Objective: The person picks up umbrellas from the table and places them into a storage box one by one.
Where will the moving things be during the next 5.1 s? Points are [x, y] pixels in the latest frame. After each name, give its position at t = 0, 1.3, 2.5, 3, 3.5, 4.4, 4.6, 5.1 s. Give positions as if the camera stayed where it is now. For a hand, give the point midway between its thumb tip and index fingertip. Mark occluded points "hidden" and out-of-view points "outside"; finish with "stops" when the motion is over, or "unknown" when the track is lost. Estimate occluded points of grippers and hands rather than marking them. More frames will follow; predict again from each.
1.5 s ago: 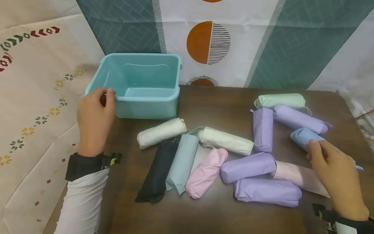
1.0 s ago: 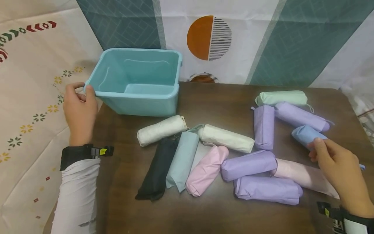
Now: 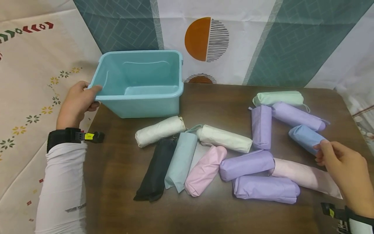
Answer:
teal plastic storage box: [141, 84] [148, 82] [192, 85] [206, 87] [218, 87] [224, 88] stops
left hand: [94, 87] [102, 91] [149, 89] [163, 90] [176, 90] [181, 92] stops
right hand: [320, 147] [324, 147] [318, 142] [317, 142] [315, 141] [313, 140] [313, 141] [320, 145]

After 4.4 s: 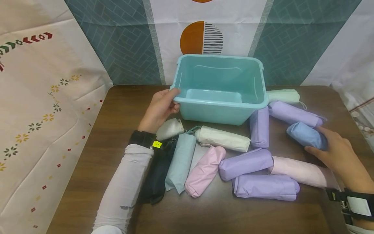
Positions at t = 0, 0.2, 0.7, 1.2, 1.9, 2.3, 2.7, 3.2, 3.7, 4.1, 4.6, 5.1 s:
blue folded umbrella: [311, 138] [311, 138] [315, 142] [317, 141] [327, 143] [329, 143] [328, 142] [329, 142] [329, 143] [332, 142] [330, 140] [331, 139]
right hand: [311, 137] [310, 137] [318, 142] [326, 135] [331, 135] [340, 136] [343, 138] [341, 138] [338, 140] [339, 143] [337, 138] [337, 138]

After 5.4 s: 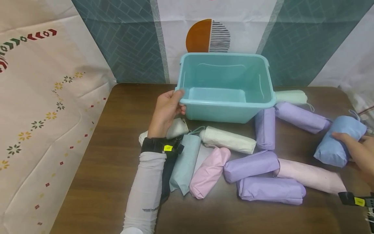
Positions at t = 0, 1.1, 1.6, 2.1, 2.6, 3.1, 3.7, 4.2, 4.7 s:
blue folded umbrella: [341, 140] [342, 129] [331, 115] [306, 90] [283, 71] [262, 66] [255, 75] [253, 78] [244, 85]
right hand: [345, 138] [350, 118] [328, 104] [303, 84] [284, 57] [261, 53] [253, 61] [250, 67] [254, 73]

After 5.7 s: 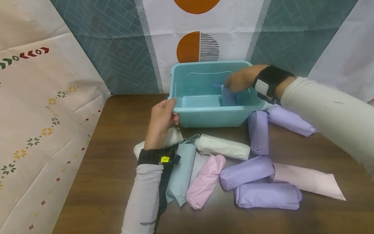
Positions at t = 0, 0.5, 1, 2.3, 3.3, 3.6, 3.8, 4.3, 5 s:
lavender folded umbrella: [293, 121] [293, 121] [293, 121] [293, 121] [285, 118] [286, 118] [287, 118] [293, 120] [295, 123]
right hand: [226, 86] [225, 84] [234, 73] [284, 85] [273, 117] [277, 116] [281, 117] [289, 119] [294, 120]

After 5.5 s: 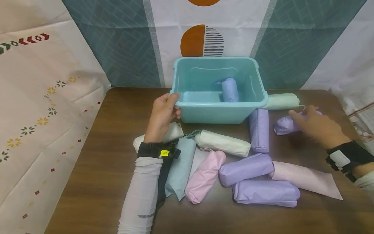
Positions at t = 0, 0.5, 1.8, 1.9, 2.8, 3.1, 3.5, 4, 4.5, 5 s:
lavender folded umbrella: [297, 122] [296, 122] [304, 122] [304, 120] [303, 112] stops
right hand: [299, 114] [297, 115] [302, 121] [301, 119] [296, 109] [297, 110] [295, 113] [293, 115] stops

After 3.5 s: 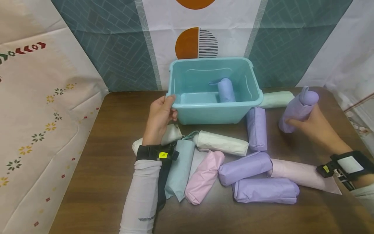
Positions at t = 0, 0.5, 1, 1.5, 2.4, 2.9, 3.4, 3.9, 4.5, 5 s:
lavender folded umbrella: [297, 111] [297, 112] [297, 112] [296, 112] [297, 114] [297, 109] [297, 107] [296, 98] [287, 85] [265, 70]
right hand: [290, 111] [289, 113] [289, 116] [286, 114] [288, 109] [290, 101] [292, 99] [289, 93] [277, 78] [253, 65]

